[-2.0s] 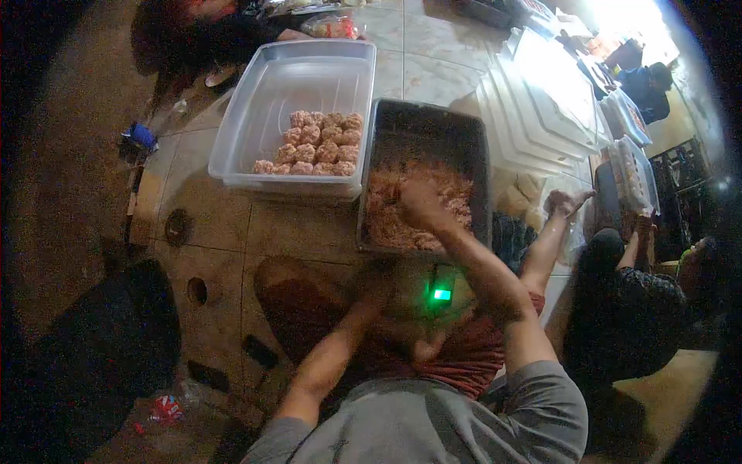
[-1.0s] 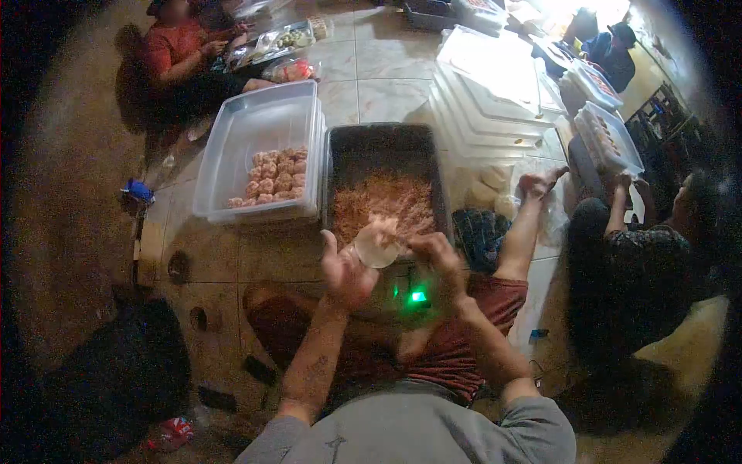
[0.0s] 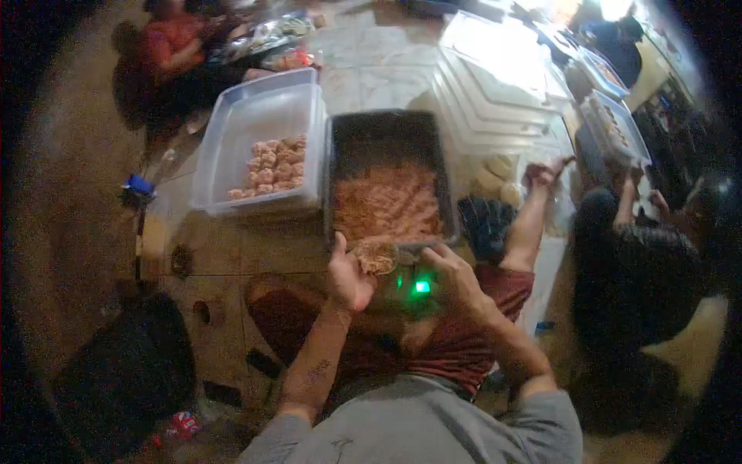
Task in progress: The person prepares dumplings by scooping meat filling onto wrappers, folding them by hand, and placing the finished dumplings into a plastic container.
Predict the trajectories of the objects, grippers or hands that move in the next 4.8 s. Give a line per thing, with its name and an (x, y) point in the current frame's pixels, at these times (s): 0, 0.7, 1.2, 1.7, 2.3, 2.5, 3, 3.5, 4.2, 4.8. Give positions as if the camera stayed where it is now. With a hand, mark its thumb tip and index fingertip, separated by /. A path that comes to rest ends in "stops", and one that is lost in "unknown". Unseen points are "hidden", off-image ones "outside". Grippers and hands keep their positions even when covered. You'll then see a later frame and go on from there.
metal fork: (410, 255) (399, 257) (403, 275) (390, 282) (405, 276) (400, 287) (405, 279) (394, 268) (385, 273) (398, 258)
meat dumpling in round wrapper: (374, 256) (359, 256) (350, 248) (367, 270) (349, 268) (346, 266) (345, 264) (349, 258) (364, 264) (364, 254)
left hand: (336, 232)/(384, 234) (370, 256)/(371, 241) (381, 253)/(365, 245) (353, 261)/(371, 261) (362, 236)/(376, 243) (324, 243)/(351, 226) (352, 259)/(356, 245) (381, 278)/(364, 254) (387, 264)/(373, 256) (382, 261)/(368, 251)
right hand: (423, 272)/(421, 254) (410, 266)/(405, 257) (412, 286)/(403, 282) (393, 301)/(389, 286) (414, 303)/(404, 284) (411, 311)/(401, 293) (414, 305)/(404, 282) (412, 292)/(406, 270) (406, 289)/(404, 279) (416, 277)/(417, 273)

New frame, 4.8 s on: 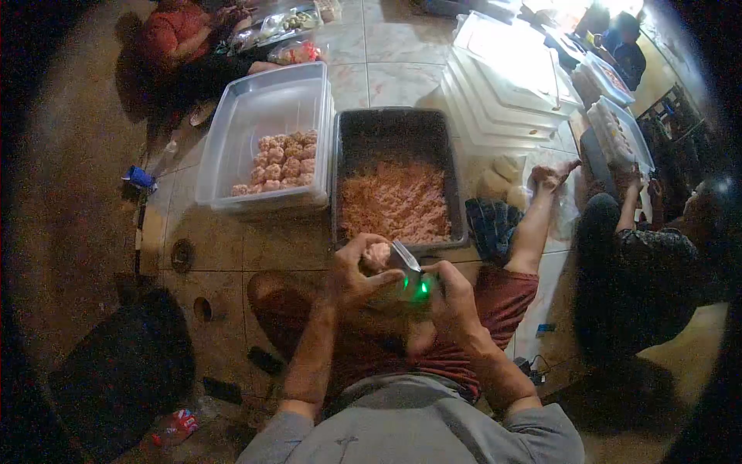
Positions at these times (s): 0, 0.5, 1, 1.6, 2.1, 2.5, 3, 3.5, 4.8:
metal fork: (410, 260) (402, 277) (422, 259) (410, 261) (411, 241) (431, 257) (406, 235) (446, 243) hidden
meat dumpling in round wrapper: (376, 255) (364, 265) (376, 274) (379, 268) (385, 266) (379, 263) (339, 240) (240, 173) (242, 177)
left hand: (393, 263)/(379, 251) (392, 271)/(379, 256) (398, 290)/(388, 267) (395, 271)/(386, 265) (401, 270)/(390, 255) (403, 273)/(391, 256) (353, 259)/(340, 231) (245, 172)/(241, 169) (380, 273)/(377, 263)
right hand: (427, 280)/(428, 275) (426, 290)/(425, 285) (424, 270)/(421, 272) (434, 281)/(430, 267) (431, 261)/(433, 249) (439, 278)/(442, 264) (430, 258)/(433, 248) (464, 262)/(465, 253) (369, 193)/(371, 185)

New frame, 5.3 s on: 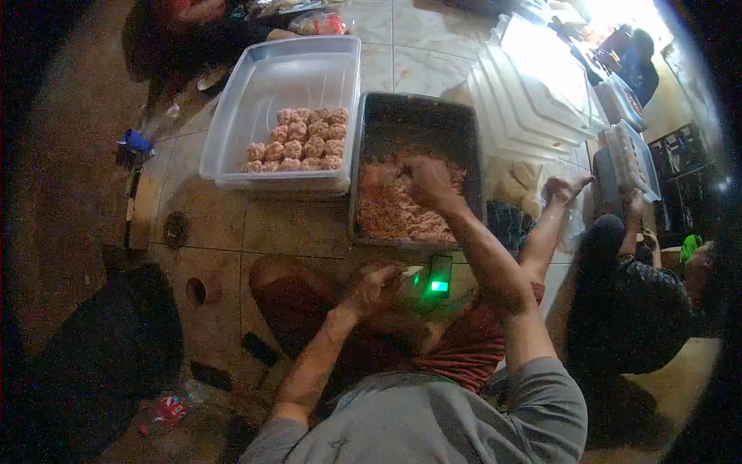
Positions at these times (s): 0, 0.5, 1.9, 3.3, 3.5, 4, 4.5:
metal fork: (397, 173) hidden hidden (446, 267) (441, 268) (448, 241) (477, 216)
meat dumpling in round wrapper: (408, 275) (397, 290) (385, 288) (404, 261) (414, 263) (411, 251) (410, 261)
left hand: (399, 281)/(399, 270) (398, 287)/(397, 283) (367, 269)/(393, 273) (383, 235)/(412, 237) (405, 250)/(420, 244) (407, 244)/(413, 243) (397, 232)/(429, 245)
right hand: (403, 182)/(399, 175) (397, 183)/(399, 180) (394, 188)/(389, 176) (465, 287)/(470, 275) (456, 288)/(457, 270) (460, 259)/(463, 245) (491, 225)/(495, 218)

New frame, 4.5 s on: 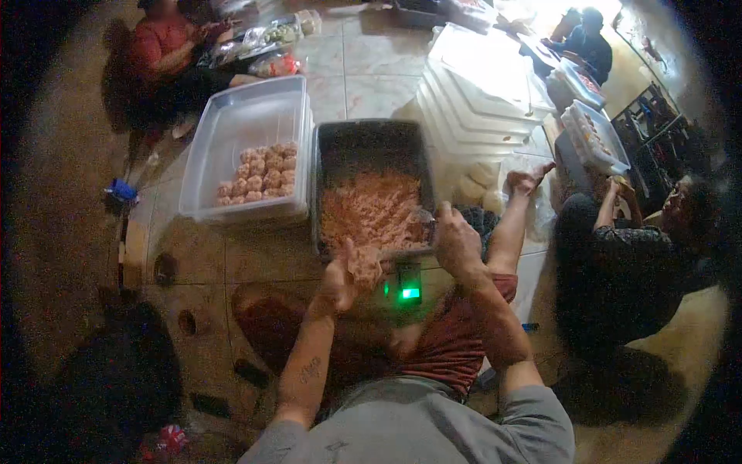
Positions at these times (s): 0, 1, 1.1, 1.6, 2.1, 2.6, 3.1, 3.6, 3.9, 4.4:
metal fork: (424, 217) (386, 237) (399, 245) (394, 285) (394, 287) (399, 281) (390, 279) (383, 279) (385, 279) (390, 270)
meat dumpling in round wrapper: (365, 267) (362, 272) (360, 269) (347, 262) (344, 267) (355, 283) (362, 272) stops
left hand: (349, 242)/(382, 251) (367, 269)/(371, 262) (374, 266)/(374, 259) (378, 267)/(370, 259) (378, 276)/(362, 257) (349, 281)/(355, 263) (392, 281)/(371, 260) (386, 277)/(374, 264) (379, 275)/(370, 269) (388, 276)/(371, 259)
right hand: (439, 223)/(443, 216) (393, 258)/(394, 244) (402, 266)/(399, 256) (402, 297)/(394, 283) (400, 309)/(390, 296) (410, 300)/(400, 288) (406, 305)/(399, 285) (394, 305)/(396, 284) (409, 296)/(406, 287) (411, 295)/(405, 282)

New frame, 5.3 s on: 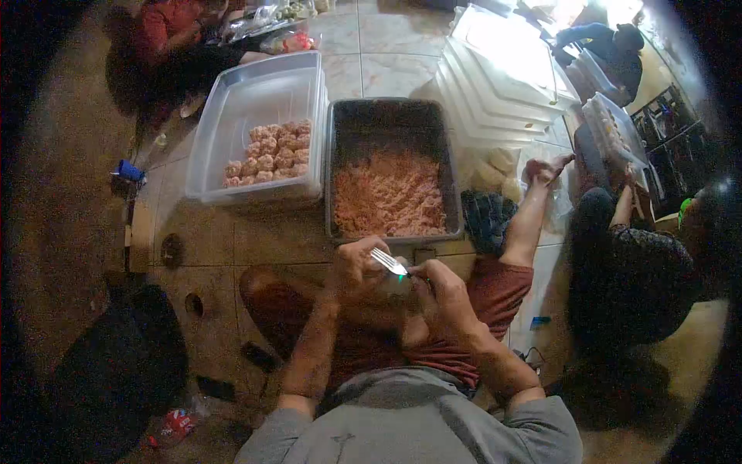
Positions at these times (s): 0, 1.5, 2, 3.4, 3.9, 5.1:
meat dumpling in round wrapper: (374, 261) (237, 153) stops
meat dumpling in round wrapper: hidden hidden hidden (379, 257) (375, 284) (369, 262)
left hand: (394, 266)/(385, 259) (378, 285)/(375, 261) (375, 265)/(373, 253) (337, 230)/(387, 222) (355, 257)/(389, 263) (334, 238)/(381, 239)
right hand: (417, 278)/(417, 273) (428, 175)/(423, 155) (394, 205)/(399, 187) (411, 284)/(408, 268) (445, 202)/(445, 195) (417, 298)/(405, 275)

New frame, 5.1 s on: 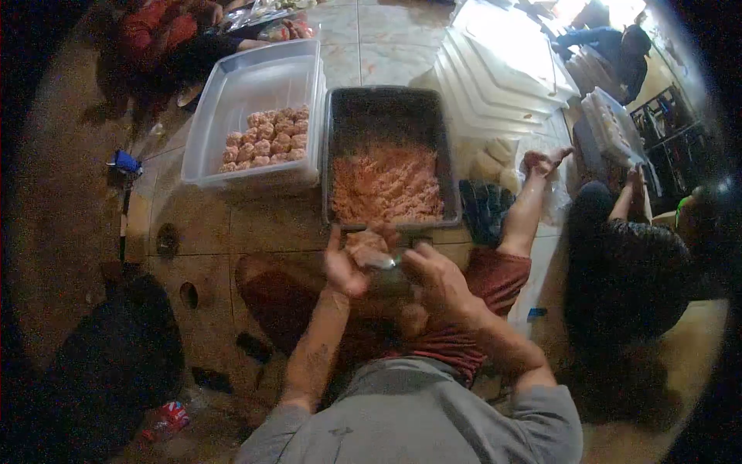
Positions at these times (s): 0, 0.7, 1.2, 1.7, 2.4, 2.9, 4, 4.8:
metal fork: (386, 262) (399, 246) (407, 220) (411, 244) (403, 272) (399, 276) (396, 260) (388, 233)
left hand: (331, 224)/(379, 224) (338, 214)/(380, 224) (376, 251)/(375, 236) (397, 252)/(380, 237) (381, 250)/(369, 245) (338, 264)/(367, 256) (385, 260)/(377, 241) (382, 256)/(375, 245)
right hand: (414, 285)/(403, 261) (418, 258)/(422, 246) (406, 247)/(403, 237) (421, 261)/(418, 249) (410, 292)/(400, 281) (406, 297)/(400, 278) (418, 275)/(418, 266) (419, 252)/(415, 227)

